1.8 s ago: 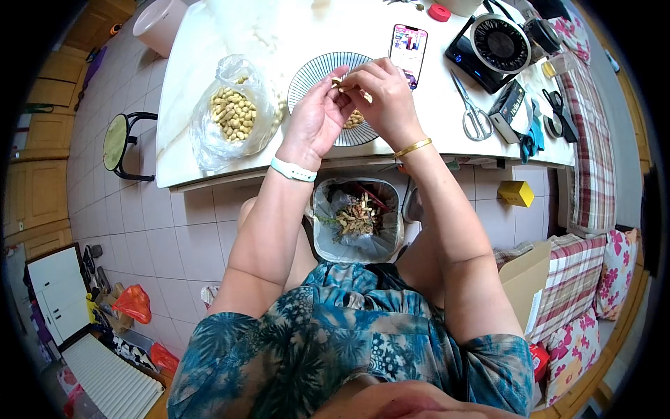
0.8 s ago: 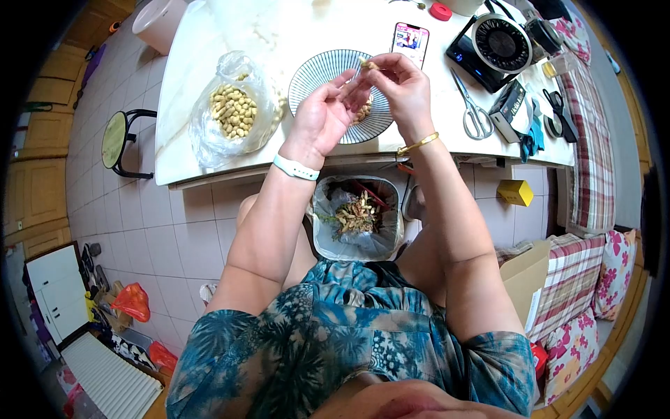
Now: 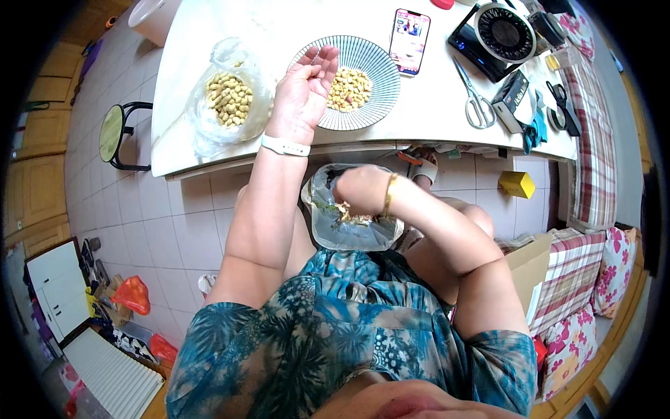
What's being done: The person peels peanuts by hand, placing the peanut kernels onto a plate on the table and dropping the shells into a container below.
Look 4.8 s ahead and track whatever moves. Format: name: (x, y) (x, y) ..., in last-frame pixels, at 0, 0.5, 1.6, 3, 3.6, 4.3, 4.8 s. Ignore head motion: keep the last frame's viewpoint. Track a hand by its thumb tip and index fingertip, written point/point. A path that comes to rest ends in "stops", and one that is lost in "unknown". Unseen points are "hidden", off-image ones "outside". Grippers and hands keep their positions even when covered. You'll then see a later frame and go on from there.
left hand: (320, 66)/(318, 51) (307, 61)/(319, 54) (287, 55)/(300, 48) (303, 57)/(318, 51) (325, 64)/(329, 49) (335, 73)/(344, 60) (333, 69)/(343, 62)
right hand: (353, 209)/(352, 201) (352, 94)/(354, 95) (345, 86)/(344, 85) (340, 201)/(344, 200) (331, 196)/(334, 185) (346, 85)/(344, 72) (346, 73)/(351, 68)

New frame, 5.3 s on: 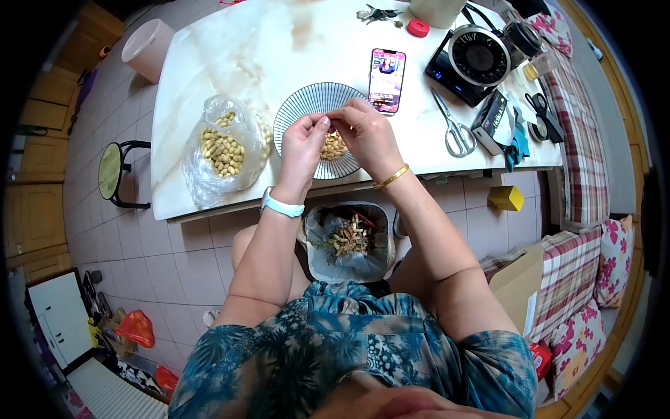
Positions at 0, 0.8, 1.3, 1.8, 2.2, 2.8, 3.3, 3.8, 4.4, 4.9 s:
left hand: (328, 119)/(334, 117) (322, 118)/(331, 116) (326, 121)/(324, 116) (326, 116)/(326, 124) (319, 113)/(331, 124) (320, 113)/(332, 127) (321, 112)/(334, 126) (319, 114)/(331, 132) (320, 115)/(333, 130) (316, 112)/(320, 129)
right hand: (337, 123)/(334, 117) (332, 123)/(331, 119) (332, 123)/(331, 114) (326, 126)/(327, 119) (325, 127)/(323, 120) (325, 126)/(324, 122) (328, 126)/(328, 122) (327, 124)/(328, 123) (329, 120)/(327, 123) (344, 110)/(344, 112)

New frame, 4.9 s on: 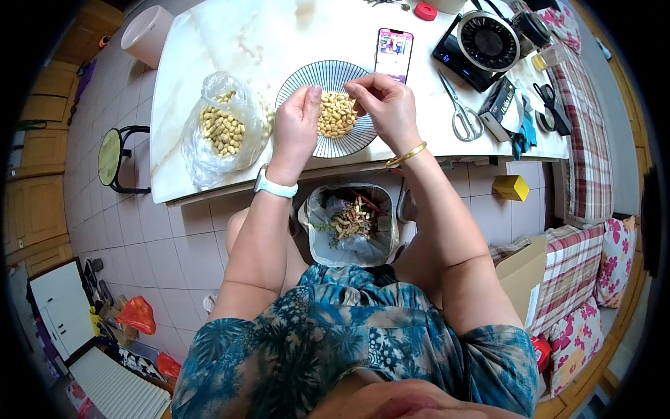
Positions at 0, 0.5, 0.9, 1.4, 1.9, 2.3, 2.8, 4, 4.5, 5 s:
left hand: (320, 87)/(324, 106) (368, 229)/(370, 219) (361, 236)/(364, 228) (360, 240)/(360, 239) (370, 242)/(375, 245) (356, 144)/(366, 151) (307, 89)/(319, 84) (366, 144)/(354, 169) (370, 227)/(373, 223) (382, 233)/(388, 224)
right hand: (349, 87)/(349, 88) (341, 210)/(346, 207) (350, 207)/(355, 203) (353, 202)/(356, 200) (346, 201)/(342, 190) (355, 108)/(356, 103) (316, 106)/(316, 93) (344, 95)/(344, 95) (336, 119)/(335, 119) (340, 115)/(338, 114)

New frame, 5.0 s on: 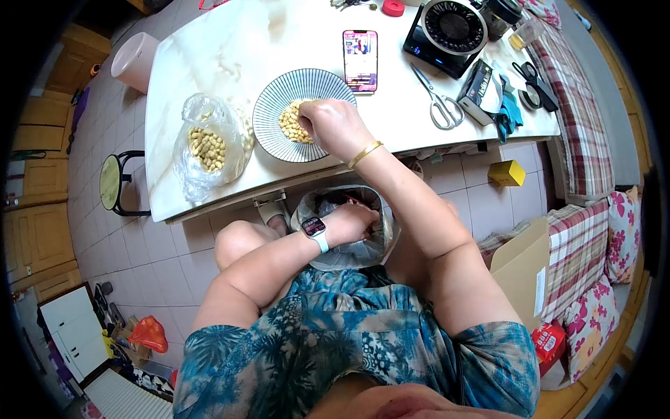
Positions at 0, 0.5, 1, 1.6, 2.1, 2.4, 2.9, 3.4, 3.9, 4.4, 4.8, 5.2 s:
peanut in shell: hidden hidden hidden hidden (253, 117) (282, 106) (294, 97) (296, 96) (297, 95) (299, 94) (307, 92) (302, 96)
left hand: (371, 232)/(377, 222) (377, 233)/(376, 224) (176, 145)/(179, 140) (200, 149)/(197, 142) (243, 125)/(248, 115) (272, 114)/(279, 103) (280, 104)/(290, 101) (283, 96)/(304, 88) (274, 100)/(307, 94) (268, 100)/(304, 84) (304, 99)/(301, 89) (303, 103)/(299, 92)
right hand: (311, 120)/(309, 119) (312, 120)/(312, 119) (298, 118)/(296, 117) (296, 128)/(294, 125) (267, 127)/(262, 111) (280, 112)/(278, 101) (294, 101)/(292, 94) (296, 118)/(297, 109) (293, 124)/(291, 114) (303, 92)/(299, 90) (319, 89)/(309, 87) (310, 94)/(301, 93)

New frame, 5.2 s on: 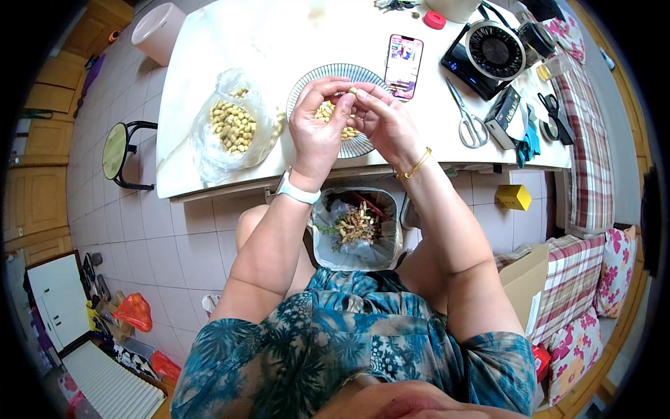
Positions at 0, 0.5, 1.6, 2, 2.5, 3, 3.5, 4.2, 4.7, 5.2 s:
left hand: (354, 99)/(352, 86) (350, 98)/(352, 88) (354, 99)/(358, 103) (351, 99)/(357, 101) (356, 102)/(357, 98) (346, 95)/(348, 88) (342, 94)/(353, 92) stops
right hand: (362, 90)/(351, 88) (356, 97)/(354, 89) (354, 108)/(359, 102) (354, 108)/(358, 103) (357, 108)/(362, 103) (354, 107)/(357, 96) (354, 107)/(361, 102) stops

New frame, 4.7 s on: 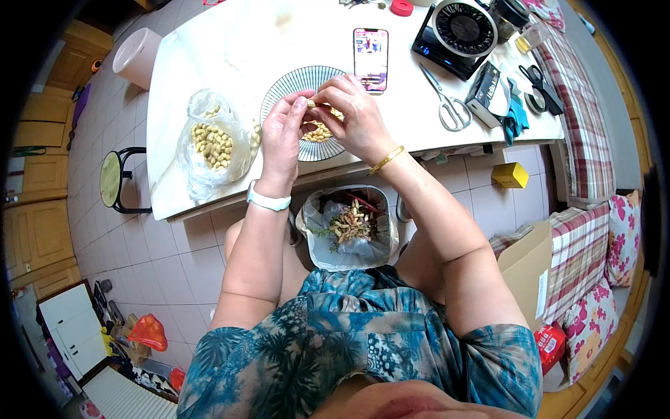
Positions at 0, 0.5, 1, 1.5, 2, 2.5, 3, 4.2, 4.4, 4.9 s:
left hand: (302, 99)/(313, 94) (303, 98)/(313, 95) (302, 98)/(316, 97) (305, 99)/(320, 100) (299, 101)/(318, 101) (292, 104)/(309, 96) (297, 103)/(313, 98) (277, 97)/(288, 105) (276, 95)/(288, 110) (291, 96)/(296, 94)
right hand: (318, 110)/(323, 103) (318, 110)/(323, 103) (316, 109)/(317, 99) (317, 108)/(318, 102) (317, 108)/(316, 103) (305, 124)/(303, 116) (313, 113)/(314, 104) (312, 222)/(324, 210) (314, 222)/(325, 209) (284, 157)/(295, 149)

